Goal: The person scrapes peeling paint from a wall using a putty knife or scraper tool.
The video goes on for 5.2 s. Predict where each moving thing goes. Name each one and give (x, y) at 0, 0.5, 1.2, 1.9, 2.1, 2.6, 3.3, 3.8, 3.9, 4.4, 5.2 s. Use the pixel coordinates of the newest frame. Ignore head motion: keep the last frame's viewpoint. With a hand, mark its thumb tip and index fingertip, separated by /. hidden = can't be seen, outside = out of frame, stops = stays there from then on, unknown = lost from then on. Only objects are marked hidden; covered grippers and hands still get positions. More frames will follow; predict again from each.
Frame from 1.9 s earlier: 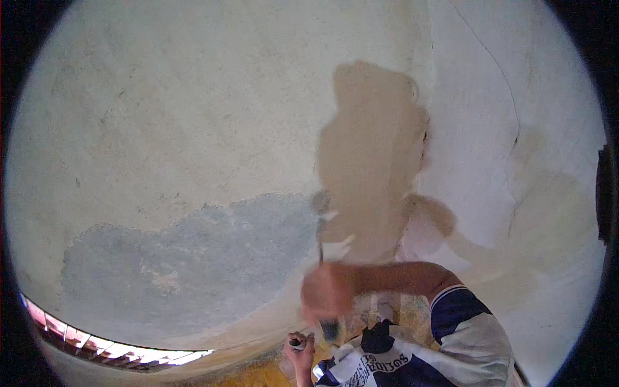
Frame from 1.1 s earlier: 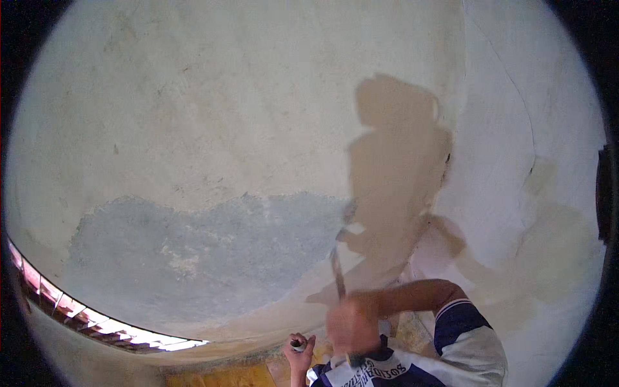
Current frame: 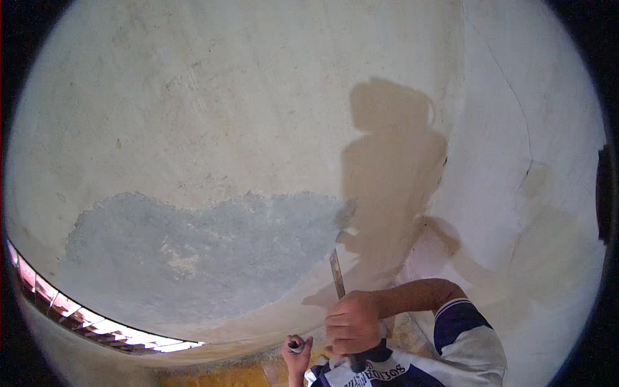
putty knife with black and yellow handle: (341, 295) (343, 265) (352, 248) (371, 232) (379, 304) (378, 340) outside outside outside outside (243, 326)
rolled piece of grey sandpaper: (295, 345) (295, 343) (295, 342) (294, 345) (291, 345) (308, 352) outside outside outside (216, 382) (198, 344)
left hand: (310, 340)/(299, 345) (311, 339)/(300, 344) (311, 339)/(299, 344) (310, 341)/(298, 344) (307, 340)/(295, 343) (317, 356)/(313, 352) outside outside outside outside/(222, 379) (210, 346)/(202, 346)
right hand: (324, 324)/(334, 314) (323, 318)/(334, 306) (320, 296)/(335, 289) (341, 261)/(358, 257) (366, 310)/(379, 303) (383, 344)/(390, 342) outside outside outside outside (242, 341)/(250, 328)

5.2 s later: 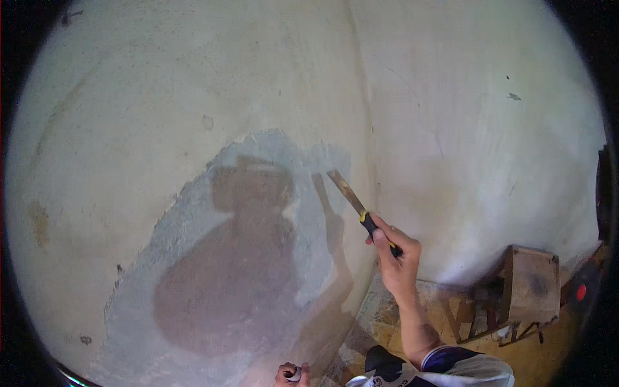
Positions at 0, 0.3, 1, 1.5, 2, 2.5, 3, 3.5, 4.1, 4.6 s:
putty knife with black and yellow handle: (365, 216) (357, 169) (356, 200) (345, 199) (350, 164) (405, 320) (386, 239) (339, 226) (335, 206) (340, 216)
rolled piece of grey sandpaper: (292, 373) (304, 353) (310, 343) (311, 356) (317, 372) outside outside (341, 370) (346, 363) (349, 366)
left hand: (305, 364)/(297, 371) (318, 343)/(308, 352) (326, 335)/(315, 343) (324, 345)/(316, 349) (330, 365)/(322, 367) outside (324, 376)/outside (349, 355)/(345, 366) (347, 346)/(345, 361) (351, 349)/(351, 363)
right hand: (370, 229)/(369, 213) (369, 185)/(368, 170) (367, 211)/(364, 197) (356, 211)/(353, 197) (358, 176)/(356, 162) (399, 321)/(403, 321) (391, 269)/(390, 256) (366, 278)/(359, 257) (377, 267)/(367, 245) (390, 274)/(376, 249)

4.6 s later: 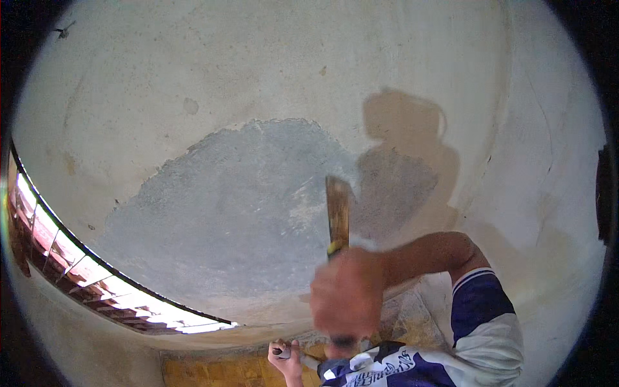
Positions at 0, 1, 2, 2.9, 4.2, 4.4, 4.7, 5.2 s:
putty knife with black and yellow handle: (338, 249) (330, 235) (301, 246) (319, 165) (423, 188) (425, 244) (432, 300) (452, 308)
rolled piece of grey sandpaper: (281, 351) (284, 352) hidden (281, 355) (290, 343) (294, 334) (253, 290) (390, 186)
left hand: (297, 342)/(284, 351) (299, 342)/(287, 351) (297, 345)/(285, 349) (296, 348)/(283, 353) (306, 340)/(291, 342) (303, 334)/(291, 334) (251, 278)/(249, 266) (396, 206)/(408, 186)
right hand: (322, 339)/(337, 308) (314, 338)/(326, 301) (271, 343)/(293, 318) (259, 246)/(290, 230) (396, 263)/(404, 242) (417, 292)/(414, 282) (434, 305)/(420, 301) (452, 307)/(445, 312)

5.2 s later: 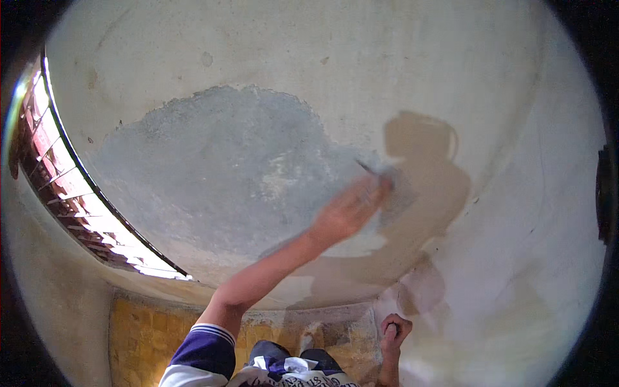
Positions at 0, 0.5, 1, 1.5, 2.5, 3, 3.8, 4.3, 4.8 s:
putty knife with black and yellow handle: (393, 327) (396, 363) (344, 372) (335, 356) (367, 282) (281, 283) (304, 181) (331, 228) (333, 237)
rolled piece of grey sandpaper: (366, 189) (301, 354) (258, 366) (190, 316) (298, 351) (274, 347) (267, 334) (265, 329) (278, 330)
left hand: (366, 210)/(382, 193) (302, 358)/(301, 354) (264, 367)/(261, 369) (189, 316)/(190, 310) (305, 345)/(308, 339) (275, 344)/(279, 336) (271, 336)/(275, 330) (270, 326)/(277, 320) (279, 326)/(282, 324)
right hand: (392, 325)/(385, 329) (390, 362)/(389, 358) (331, 375)/(342, 370) (323, 361)/(332, 357) (346, 317)/(354, 308) (261, 332)/(270, 319) (236, 275)/(264, 244) (283, 293)/(310, 269) (292, 299)/(311, 268)

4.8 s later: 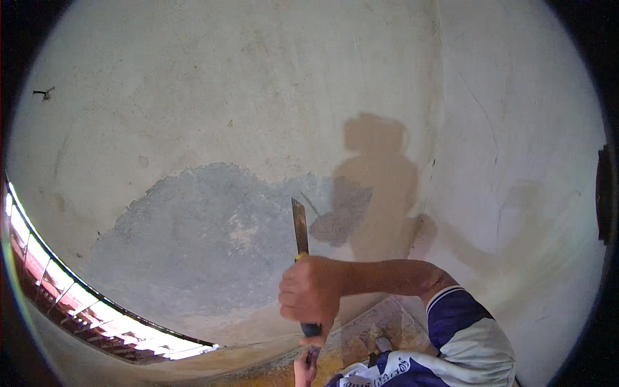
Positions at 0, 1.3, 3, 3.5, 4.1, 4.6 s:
putty knife with black and yellow handle: (304, 256) (311, 252) (313, 247) (313, 237) (359, 311) (256, 232)
rolled piece of grey sandpaper: (312, 356) (317, 364) (300, 362) (283, 361) (309, 351) (305, 368)
left hand: (311, 352)/(314, 349) (319, 361)/(318, 358) (313, 354)/(311, 361) (294, 355)/(290, 361) (320, 347)/(311, 352) (317, 360)/(311, 370)
right hand: (295, 320)/(297, 288) (306, 330)/(310, 302) (318, 265)/(316, 243) (318, 255)/(316, 236) (347, 309)/(352, 296) (242, 318)/(246, 279)

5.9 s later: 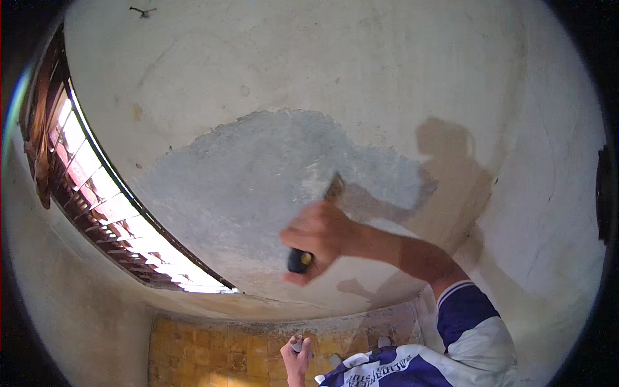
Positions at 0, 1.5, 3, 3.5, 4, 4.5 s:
putty knife with black and yellow handle: (321, 213) (421, 259) (394, 269) (348, 227) (319, 187) (305, 198)
rolled piece of grey sandpaper: (298, 345) (326, 329) (319, 332) (314, 340) (301, 355) (294, 354)
left hand: (307, 338)/(304, 346) (331, 324)/(329, 326) (326, 327)/(324, 328) (318, 334)/(316, 334) (299, 347)/(304, 348) (292, 345)/(295, 347)
right hand: (287, 274)/(305, 246) (436, 273)/(411, 274) (406, 282)/(414, 269) (313, 295)/(332, 271) (279, 251)/(299, 235) (262, 261)/(283, 238)

